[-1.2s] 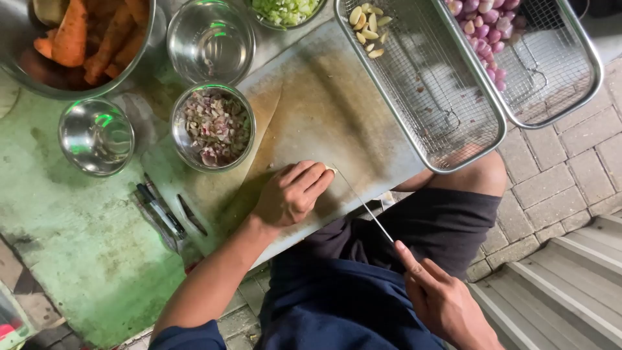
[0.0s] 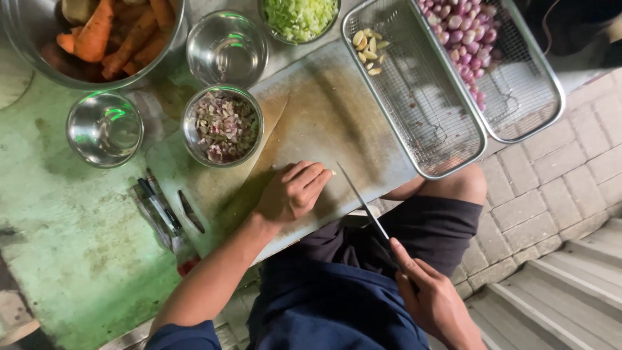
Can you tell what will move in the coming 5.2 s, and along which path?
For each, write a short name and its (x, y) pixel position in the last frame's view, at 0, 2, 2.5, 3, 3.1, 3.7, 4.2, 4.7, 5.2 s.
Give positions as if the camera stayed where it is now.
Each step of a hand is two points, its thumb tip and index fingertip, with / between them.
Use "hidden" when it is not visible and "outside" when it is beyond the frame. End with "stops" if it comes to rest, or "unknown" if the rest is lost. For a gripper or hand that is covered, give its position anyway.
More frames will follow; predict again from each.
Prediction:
kitchen knife with black handle: (377, 223) (387, 207) (383, 209) (385, 211) (382, 206) (383, 207) (392, 205) (409, 210) (397, 209)
steel bowl of chopped shallots: (223, 126) (223, 126) (223, 126) (223, 126) (223, 126) (223, 126) (264, 107) (317, 76) (317, 77)
right hand: (402, 275)/(394, 239) (405, 263)/(403, 231) (403, 262)/(400, 229) (397, 255)/(398, 219) (398, 254)/(401, 219) (397, 252)/(404, 215) (401, 246)/(409, 212) (413, 257)/(424, 224) (405, 257)/(410, 224)

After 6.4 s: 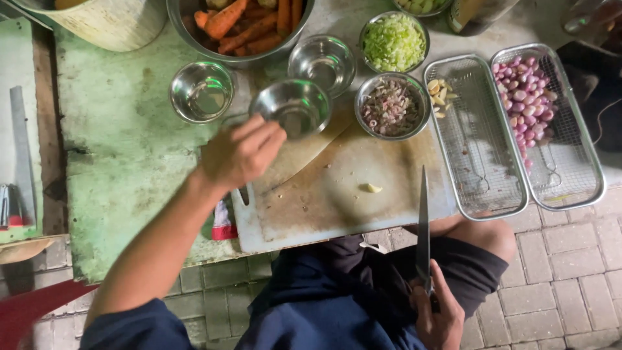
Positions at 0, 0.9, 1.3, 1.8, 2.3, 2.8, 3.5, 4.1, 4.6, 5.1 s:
kitchen knife with black handle: (424, 243) (407, 258) (399, 260) (398, 258) (398, 258) (400, 259) (393, 240) (396, 257) (395, 248) (393, 243)
empty steel bowl: (290, 111) (322, 130) stops
left hand: (282, 129)/(282, 135) (377, 184)/(376, 193) (380, 188)/(384, 193) (382, 185)/(387, 188) (382, 185)/(387, 189) (380, 187)/(386, 191) (375, 184)/(386, 191) (385, 186)/(387, 190) (384, 184)/(387, 190) (378, 185)/(386, 191)
right hand: (421, 290)/(433, 262) (419, 309)/(421, 276) (421, 319)/(420, 287) (421, 315)/(418, 282) (422, 317)/(418, 285) (421, 319)/(418, 287) (413, 296)/(411, 263) (416, 316)/(413, 283) (415, 306)/(412, 272) (412, 298)/(410, 265)

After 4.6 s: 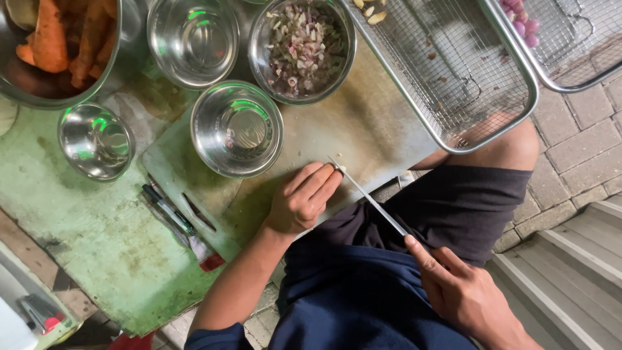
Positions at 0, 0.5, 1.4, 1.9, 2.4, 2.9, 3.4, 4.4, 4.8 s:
kitchen knife with black handle: (385, 215) (382, 211) (381, 206) (380, 208) (383, 213) (380, 209) (378, 198) (376, 205) (375, 192)
right hand: (427, 270)/(410, 241) (421, 263)/(405, 234) (423, 259)/(407, 229) (420, 260)/(404, 231) (425, 268)/(408, 237) (424, 263)/(406, 233) (419, 250)/(405, 222) (418, 256)/(402, 226) (414, 244)/(401, 215)

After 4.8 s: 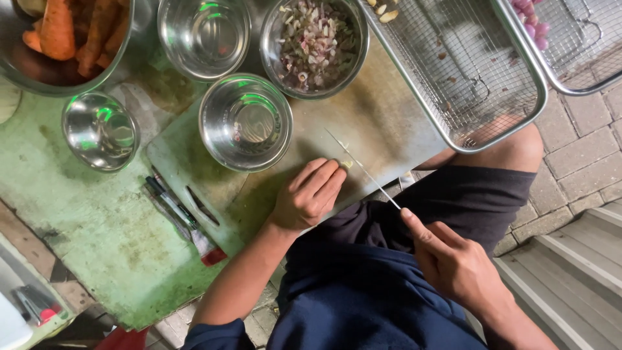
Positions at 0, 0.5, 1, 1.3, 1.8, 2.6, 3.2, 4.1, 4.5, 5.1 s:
kitchen knife with black handle: (381, 190) (375, 192) (376, 196) (380, 200) (374, 197) (381, 194) (369, 185) (353, 172) (352, 174) (349, 169)
peeled garlic clove: (346, 164) (348, 165) (346, 166) (345, 164) (343, 168) (342, 167) (341, 168) (348, 179) (346, 173) (349, 173)
left hand: (336, 170)/(342, 170) (331, 173)/(343, 170) (337, 172)/(340, 172) (332, 169)/(342, 169) (338, 171)/(339, 172) (337, 169)/(338, 173) (332, 173)/(337, 176) (329, 194)/(348, 183) (328, 190)/(346, 182) (339, 187)/(345, 183)
right hand: (419, 242)/(407, 212) (416, 245)/(401, 214) (418, 250)/(403, 219) (418, 252)/(403, 220) (417, 249)/(401, 218) (422, 248)/(408, 217) (408, 236)/(393, 207) (395, 224)/(372, 184) (391, 226)/(369, 185) (383, 224)/(366, 181)

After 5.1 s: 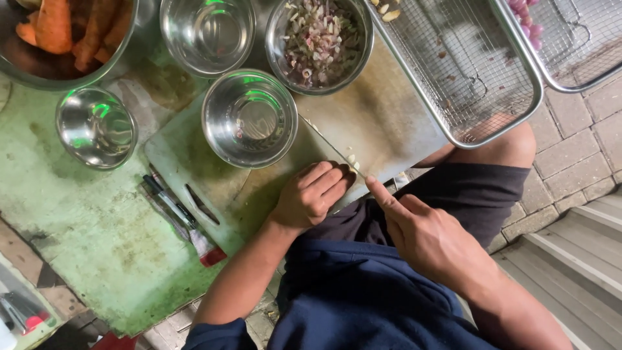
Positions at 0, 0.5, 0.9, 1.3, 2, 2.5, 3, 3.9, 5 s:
kitchen knife with black handle: (352, 165) (348, 162) (347, 162) (348, 162) (346, 160) (343, 155) (377, 183) (435, 225) (407, 221)
left hand: (345, 182)/(349, 179) (339, 193)/(350, 184) (333, 191)/(351, 178) (339, 190)/(344, 184) (336, 193)/(341, 186) (339, 182)/(350, 175) (315, 201)/(307, 190) (378, 204)/(381, 162) (361, 167)/(362, 159)
right hand: (386, 219)/(369, 177) (382, 205)/(359, 162) (382, 210)/(360, 168) (385, 205)/(360, 163) (382, 210)/(361, 167) (377, 200)/(360, 161) (415, 227)/(402, 207) (464, 265)/(460, 251) (431, 266)/(425, 239)

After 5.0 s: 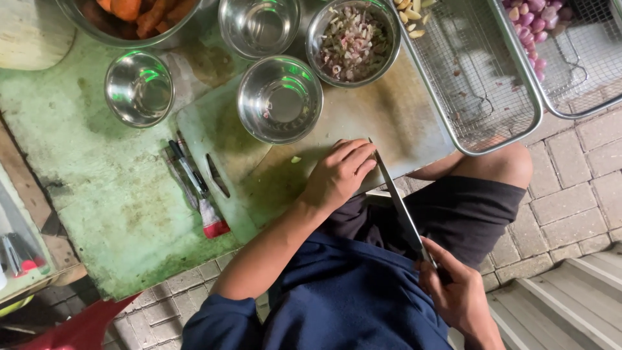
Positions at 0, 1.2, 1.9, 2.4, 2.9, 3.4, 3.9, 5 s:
kitchen knife with black handle: (407, 221) (402, 213) (401, 210) (402, 209) (401, 210) (406, 212) (409, 206) (402, 214)
left hand: (373, 157)/(375, 149) (366, 155)/(366, 157) (359, 152)/(362, 153) (359, 154)/(360, 155) (358, 154)/(358, 152) (356, 154)/(359, 152) (354, 142)/(358, 144) (354, 147)/(354, 154)
right hand: (425, 265)/(422, 241) (421, 259)/(419, 234) (421, 256)/(419, 233) (423, 256)/(420, 233) (423, 258)/(420, 234) (431, 256)/(425, 234) (434, 250)/(427, 230) (425, 257)/(420, 236)

